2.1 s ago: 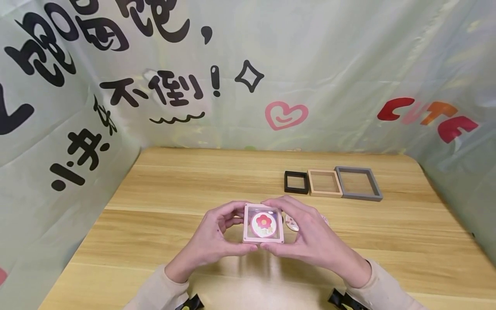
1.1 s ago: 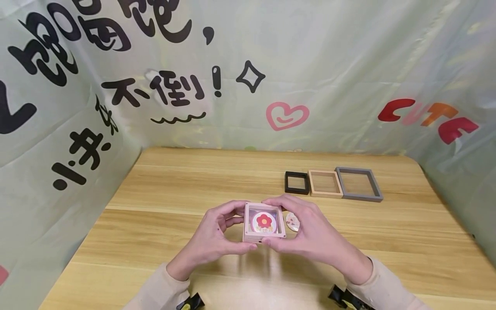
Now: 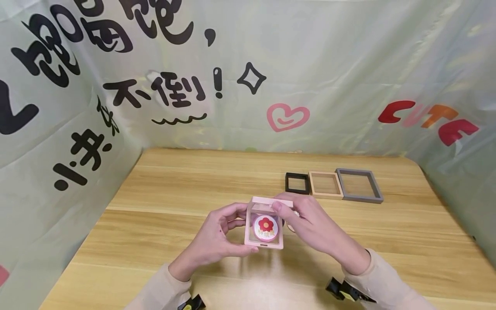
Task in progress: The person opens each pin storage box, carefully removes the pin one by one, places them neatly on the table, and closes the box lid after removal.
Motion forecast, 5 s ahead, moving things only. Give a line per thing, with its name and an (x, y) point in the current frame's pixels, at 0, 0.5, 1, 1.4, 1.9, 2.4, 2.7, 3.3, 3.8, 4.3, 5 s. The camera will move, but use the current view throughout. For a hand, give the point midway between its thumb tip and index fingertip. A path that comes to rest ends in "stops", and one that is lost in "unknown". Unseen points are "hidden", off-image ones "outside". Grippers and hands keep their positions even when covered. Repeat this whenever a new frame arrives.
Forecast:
pink pin storage box: (265, 224) (266, 222) (263, 217) (261, 214) (259, 211) (259, 210) stops
round white pin with red flower: (266, 227) (267, 230) (263, 225) (261, 222) stops
left hand: (261, 230) (262, 233) (260, 229) (258, 227) (256, 224) stops
right hand: (275, 209) (277, 203) (280, 199) (289, 196) (285, 209) (269, 220) (263, 222) (258, 222) stops

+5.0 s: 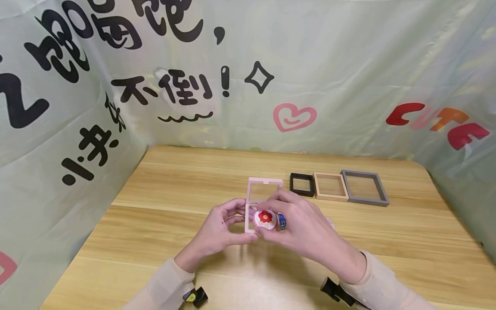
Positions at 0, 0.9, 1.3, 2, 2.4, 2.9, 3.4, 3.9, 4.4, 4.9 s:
pink pin storage box: (262, 208) (249, 198) (241, 191) (236, 187) (237, 187) (238, 188) stops
round white pin with red flower: (265, 219) (273, 215) (275, 213) (273, 211) (266, 213) (260, 216) stops
left hand: (259, 222) (246, 212) (238, 205) (234, 201) (235, 201) (235, 202) (235, 202) stops
right hand: (263, 221) (272, 218) (274, 216) (271, 213) (265, 216) (260, 219) (260, 221) (260, 222) (261, 222) (265, 210)

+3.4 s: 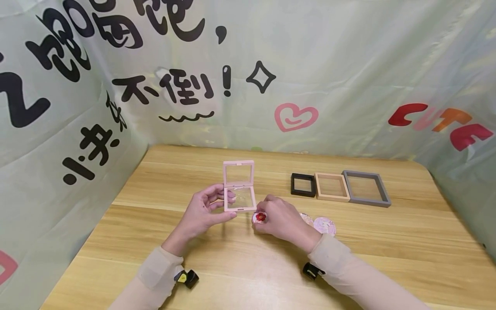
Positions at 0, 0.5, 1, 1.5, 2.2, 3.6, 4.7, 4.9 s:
pink pin storage box: (239, 189) (240, 189) (241, 190) (242, 190) (249, 198) (257, 208) (253, 206) (254, 204)
left hand: (236, 203) (237, 203) (238, 204) (239, 205) (246, 212) (254, 215) (251, 210) (250, 208)
right hand: (261, 222) (261, 222) (262, 223) (266, 211) (274, 183) (270, 190) (264, 207) (264, 207)

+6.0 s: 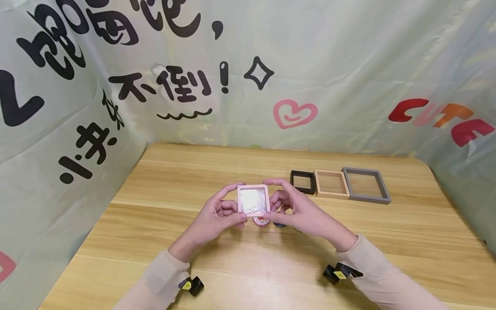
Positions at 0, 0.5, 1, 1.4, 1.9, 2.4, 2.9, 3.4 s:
pink pin storage box: (253, 201) (253, 201) (254, 201) (255, 201) (259, 199) (269, 187) (276, 181) (278, 181)
left hand: (249, 201) (250, 201) (250, 202) (250, 202) (257, 203) (267, 192) (275, 184) (278, 183)
right hand: (268, 200) (269, 201) (269, 201) (269, 201) (273, 200) (288, 193) (298, 202) (302, 209)

